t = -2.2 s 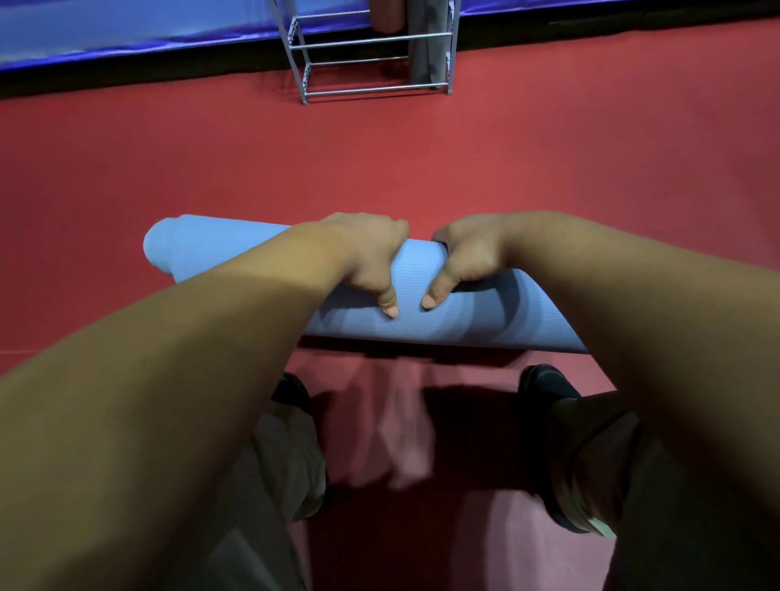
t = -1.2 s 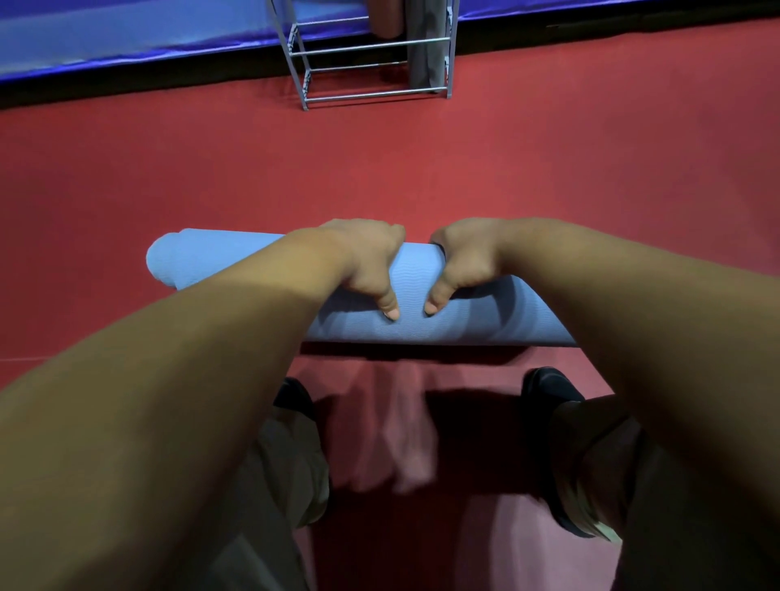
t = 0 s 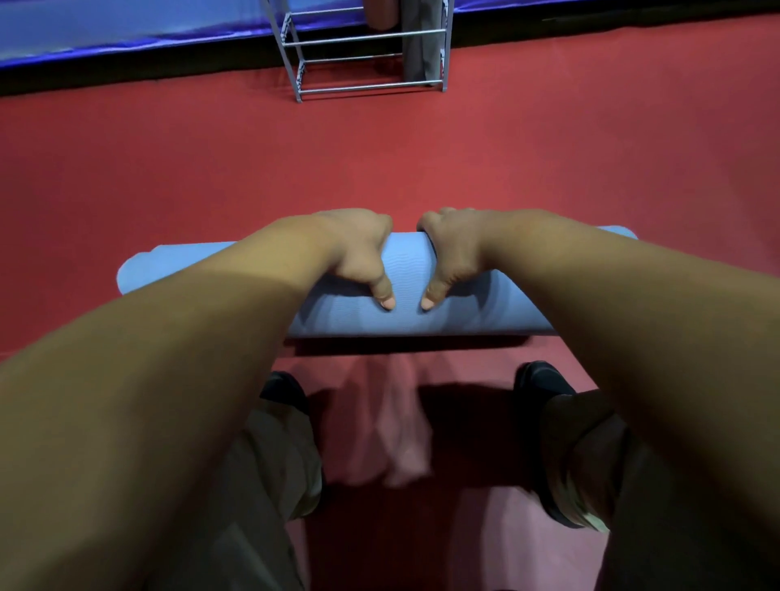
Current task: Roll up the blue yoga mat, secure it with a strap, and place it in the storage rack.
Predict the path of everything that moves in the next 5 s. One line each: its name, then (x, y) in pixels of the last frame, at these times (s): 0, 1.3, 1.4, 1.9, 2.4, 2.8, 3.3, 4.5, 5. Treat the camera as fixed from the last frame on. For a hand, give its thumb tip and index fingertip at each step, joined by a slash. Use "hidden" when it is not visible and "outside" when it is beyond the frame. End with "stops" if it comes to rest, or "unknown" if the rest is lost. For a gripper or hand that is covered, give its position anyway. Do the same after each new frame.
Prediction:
blue yoga mat: (392, 284) (401, 283) (404, 281) (403, 284) (408, 286) (406, 288) (406, 293) (410, 295) (413, 303)
left hand: (391, 308)/(375, 251) (390, 307)/(384, 241) (393, 313)/(388, 237) (399, 303)/(384, 245) (392, 319)/(395, 237) (397, 304)/(387, 239) (376, 323)/(385, 240) (394, 310)/(385, 255) (400, 329)/(397, 253)
right hand: (422, 315)/(424, 244) (419, 299)/(436, 262) (416, 293)/(438, 259) (422, 312)/(425, 239) (420, 297)/(441, 263) (425, 314)/(434, 247) (428, 313)/(449, 281) (429, 321)/(434, 251) (420, 316)/(445, 287)

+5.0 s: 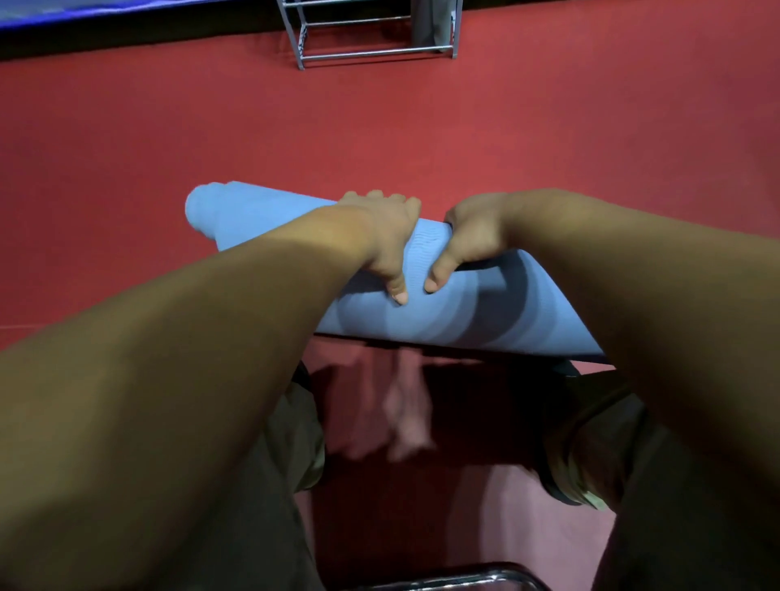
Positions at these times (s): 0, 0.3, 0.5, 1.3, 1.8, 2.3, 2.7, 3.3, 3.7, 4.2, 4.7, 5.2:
blue yoga mat: (418, 280) (416, 279) (421, 282) (417, 281) (426, 285) (423, 285) (429, 286) (425, 288) (425, 289) (416, 289) (419, 290) (418, 299)
left hand: (404, 307)/(402, 229) (408, 295)/(382, 248) (416, 291)/(381, 249) (407, 292)/(395, 233) (415, 295)/(408, 238) (414, 299)/(397, 250) (417, 295)/(401, 242) (410, 295)/(397, 256) (410, 312)/(411, 232) (398, 303)/(389, 240) (405, 312)/(401, 236) (398, 308)/(388, 251)
right hand: (425, 294)/(451, 265) (431, 295)/(432, 235) (447, 301)/(439, 228) (433, 286)/(443, 250) (443, 294)/(453, 253) (439, 298)/(437, 243) (448, 300)/(448, 251) (438, 302)/(433, 237) (443, 289)/(452, 253) (435, 299)/(431, 239) (440, 295)/(455, 261) (437, 293)/(441, 259)

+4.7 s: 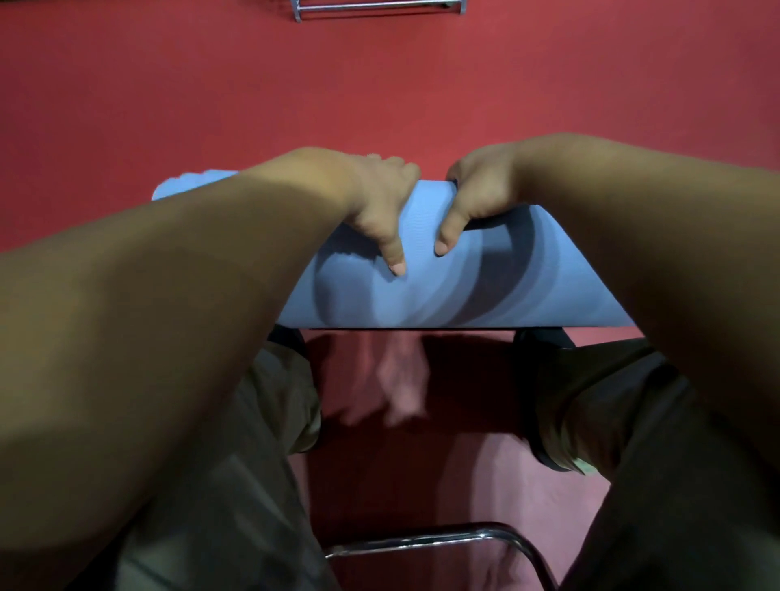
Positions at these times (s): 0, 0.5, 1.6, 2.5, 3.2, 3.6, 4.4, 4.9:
blue yoga mat: (419, 255) (418, 264) (423, 270) (420, 266) (425, 250) (430, 253) (407, 251) (419, 254)
left hand: (404, 277)/(401, 199) (396, 272)/(387, 214) (406, 280)/(395, 238) (410, 276)/(405, 196) (412, 247)/(395, 203) (425, 256)/(407, 191) (392, 261)/(380, 201) (409, 251)/(393, 198)
right hand: (441, 259)/(457, 225) (437, 257)/(443, 223) (449, 273)/(444, 250) (435, 247)/(454, 231) (437, 265)/(426, 177) (448, 251)/(447, 197) (420, 246)/(430, 200) (434, 253)/(445, 197)

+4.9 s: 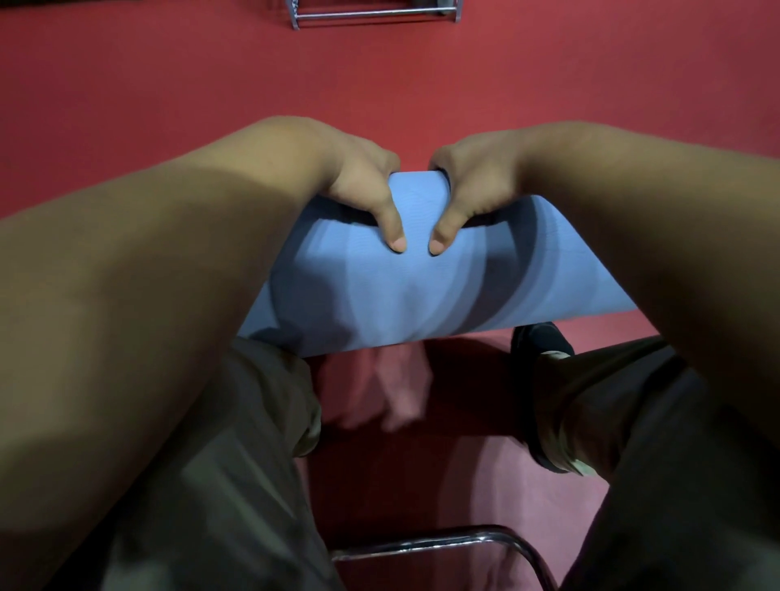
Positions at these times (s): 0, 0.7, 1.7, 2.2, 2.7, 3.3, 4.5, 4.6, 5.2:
left hand: (407, 254)/(391, 202) (401, 270)/(391, 194) (400, 276)/(400, 210) (411, 271)/(397, 224) (392, 281)/(393, 200) (387, 266)/(391, 224) (413, 268)/(403, 227) (411, 269)/(399, 221) (403, 278)/(398, 219)
right hand: (432, 256)/(442, 201) (434, 246)/(451, 211) (434, 255)/(443, 222) (433, 271)/(435, 217) (434, 255)/(443, 232) (431, 265)/(430, 218) (438, 275)/(443, 229) (436, 272)/(442, 230) (426, 254)/(435, 234)

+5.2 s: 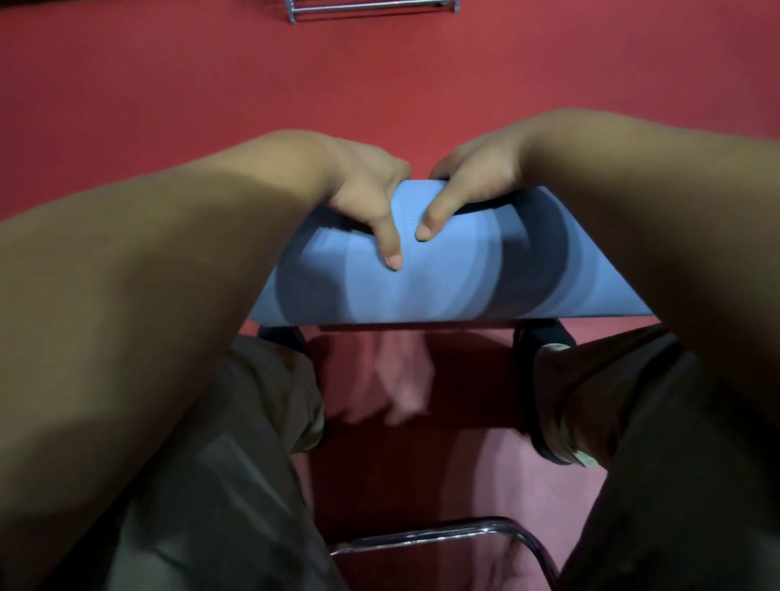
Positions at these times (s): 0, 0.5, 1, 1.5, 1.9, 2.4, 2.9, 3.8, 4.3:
blue yoga mat: (414, 252) (417, 248) (419, 246) (457, 155) (469, 136) (487, 102) (494, 107) (479, 88) (462, 63)
left hand: (403, 271)/(398, 212) (399, 260)/(396, 232) (412, 276)/(400, 195) (431, 190)/(370, 139) (456, 174)/(396, 144) (485, 147)/(415, 105) (489, 41)/(448, 110) (410, 94)/(386, 71) (401, 117)/(426, 70)
right hand: (426, 246)/(435, 226) (428, 263)/(436, 217) (419, 242)/(440, 224) (410, 126)/(455, 70) (471, 70)/(543, 32) (489, 15)/(519, 85) (520, 32)/(527, 66) (459, 94)/(494, 84) (436, 117)/(504, 68)

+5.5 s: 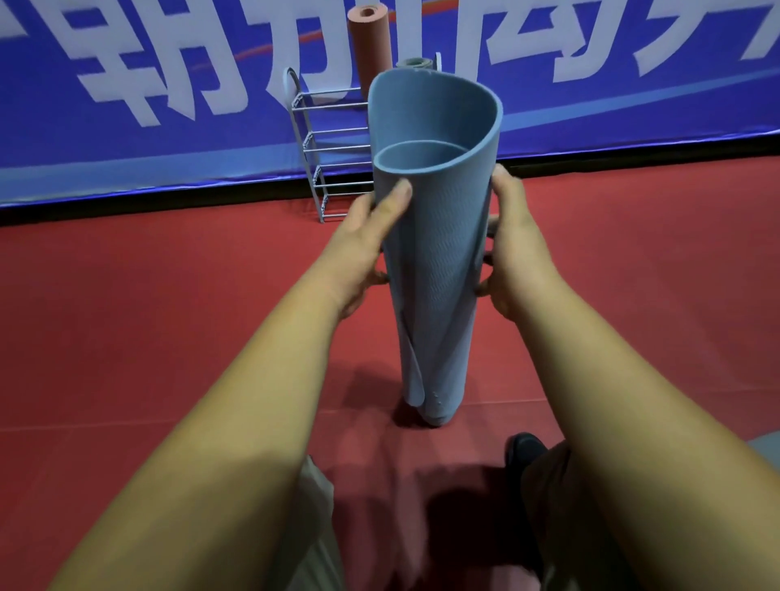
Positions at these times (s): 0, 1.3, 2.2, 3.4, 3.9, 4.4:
blue yoga mat: (435, 268) (438, 288) (444, 299) (444, 305) (442, 309) (445, 314)
left hand: (421, 191)/(406, 196) (410, 202)/(425, 220) (421, 210)/(427, 232) (404, 229)/(414, 221) (403, 234)/(423, 203) (410, 224)/(406, 227)
right hand: (489, 170)/(450, 203) (470, 170)/(449, 194) (477, 206)/(462, 221) (467, 202)/(466, 224) (476, 232)/(465, 237) (468, 224)/(452, 244)

